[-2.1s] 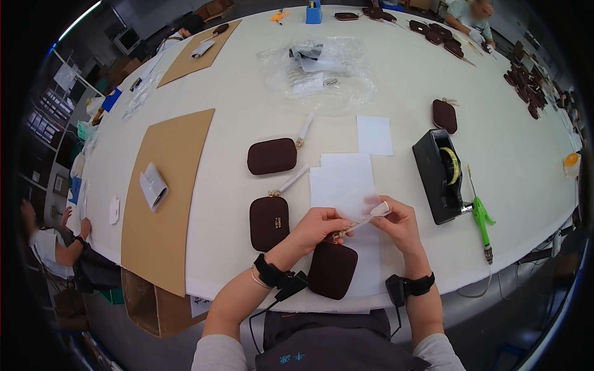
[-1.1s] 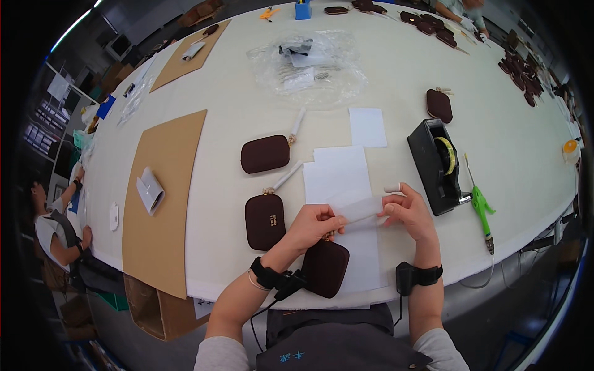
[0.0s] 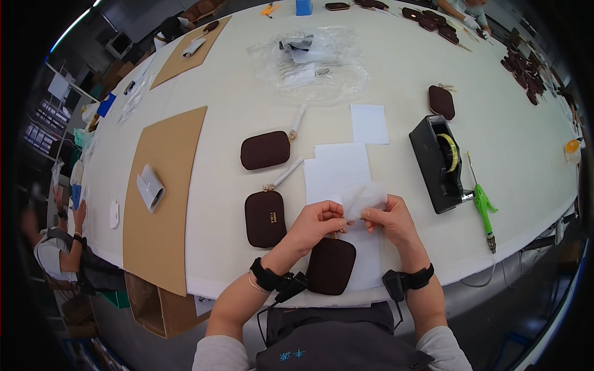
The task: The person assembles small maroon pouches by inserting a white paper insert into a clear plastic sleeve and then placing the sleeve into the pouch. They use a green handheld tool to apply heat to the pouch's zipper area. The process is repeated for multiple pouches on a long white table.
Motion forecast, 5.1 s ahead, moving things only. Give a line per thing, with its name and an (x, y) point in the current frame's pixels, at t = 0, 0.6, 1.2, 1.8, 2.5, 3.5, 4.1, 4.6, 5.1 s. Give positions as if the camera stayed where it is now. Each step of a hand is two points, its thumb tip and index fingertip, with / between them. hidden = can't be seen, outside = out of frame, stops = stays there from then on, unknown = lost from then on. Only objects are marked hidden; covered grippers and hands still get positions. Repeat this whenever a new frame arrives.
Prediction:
maroon zip pouch: (331, 266) (334, 268) (333, 269) (331, 269) (331, 268) (341, 283) (341, 281) (348, 287) (350, 276)
small white tissue wrap: (363, 201) (364, 201) (358, 204) (355, 206) (364, 229) (368, 227) (372, 221) (372, 227) (385, 221)
left hand: (345, 220)/(345, 214) (349, 230)/(350, 219) (349, 218)/(350, 220) (344, 217)/(345, 218) (349, 222)/(348, 221) (353, 232)/(366, 235) (358, 238)/(363, 230) (358, 237)/(376, 231) (356, 230)/(366, 220)
right hand: (363, 211)/(363, 207) (364, 211)/(365, 210) (364, 217)/(362, 213) (365, 218)/(365, 216) (376, 213)/(367, 210) (365, 218)/(358, 210) (374, 226)/(371, 220) (377, 229)/(376, 220) (387, 227)/(385, 214)

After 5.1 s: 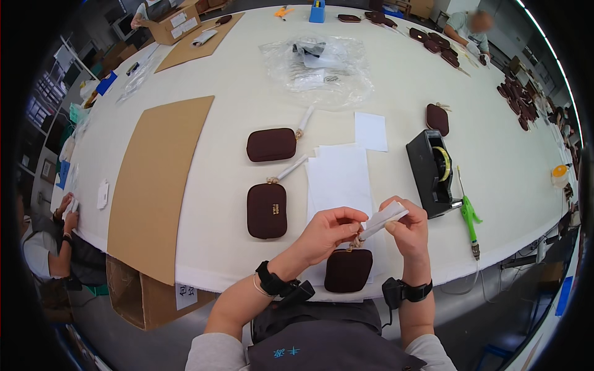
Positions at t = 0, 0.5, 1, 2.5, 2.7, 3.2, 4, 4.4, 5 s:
maroon zip pouch: (348, 270) (350, 274) (352, 273) (340, 270) (339, 270) (336, 272) (339, 273) (343, 273) (346, 275)
small white tissue wrap: (383, 219) (384, 223) (385, 218) (372, 223) (367, 224) (361, 221) (362, 219) (367, 220) (373, 223)
left hand: (356, 226)/(365, 218) (365, 226)/(373, 229) (362, 225)/(367, 229) (359, 226)/(356, 236) (358, 231)/(354, 235) (354, 233)/(351, 237) (356, 232)/(352, 237) (362, 232)/(359, 235) (365, 227)/(366, 238)
right hand: (385, 225)/(384, 212) (388, 228)/(385, 217) (390, 227)/(386, 215) (388, 213)/(385, 206) (373, 226)/(369, 219) (408, 212)/(404, 204) (453, 210)/(462, 204) (431, 224)/(441, 216) (379, 223)/(390, 204)

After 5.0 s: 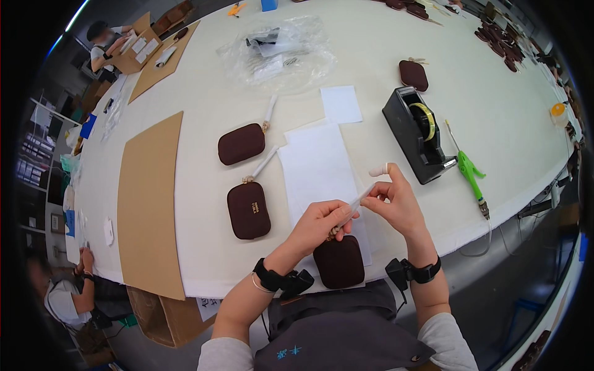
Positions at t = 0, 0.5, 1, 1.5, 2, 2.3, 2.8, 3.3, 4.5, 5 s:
maroon zip pouch: (339, 262) (338, 268) (345, 259) (295, 217) (401, 240) (438, 269) (427, 284) (411, 279) (276, 199) (308, 199)
small white tissue wrap: (358, 201) (358, 204) (360, 197) (272, 158) (370, 175) (445, 210) (445, 231) (441, 240) (205, 199) (244, 194)
green air gun with metal nozzle: (469, 169) (469, 169) (469, 169) (469, 169) (500, 217) (437, 359) (431, 356) outside (492, 208) (477, 161)
left hand: (349, 208)/(354, 219) (347, 210)/(351, 225) (349, 236)/(353, 230) (279, 182)/(289, 182) (393, 203)/(398, 205) (447, 243)/(446, 247) (440, 261)/(438, 263) (440, 259)/(435, 270) (234, 183)/(250, 176) (276, 199)/(277, 188)
right hand: (365, 201)/(373, 178) (359, 203)/(362, 170) (359, 194)/(366, 165) (451, 188)/(458, 170) (490, 228)/(496, 220) (429, 367)/(440, 356) (417, 367)/(428, 359) outside (487, 221)/(497, 202) (478, 169)/(485, 156)

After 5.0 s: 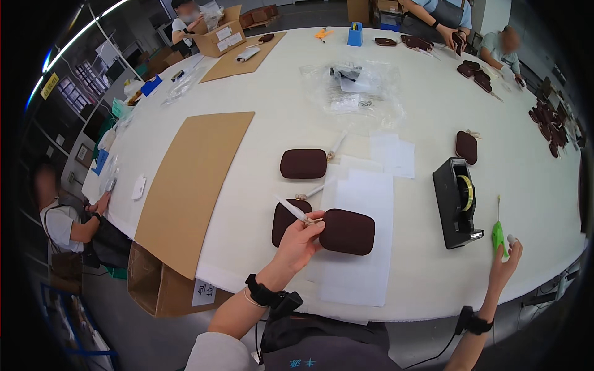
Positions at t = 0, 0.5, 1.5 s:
maroon zip pouch: (347, 232) (331, 238) (359, 252)
small white tissue wrap: (291, 209) (277, 218) (327, 223)
left hand: (320, 223)/(323, 213) (303, 233)/(302, 223) (344, 277)/(353, 246)
right hand: (499, 246)/(508, 236) (369, 215)/(371, 208) (389, 198)/(390, 191)

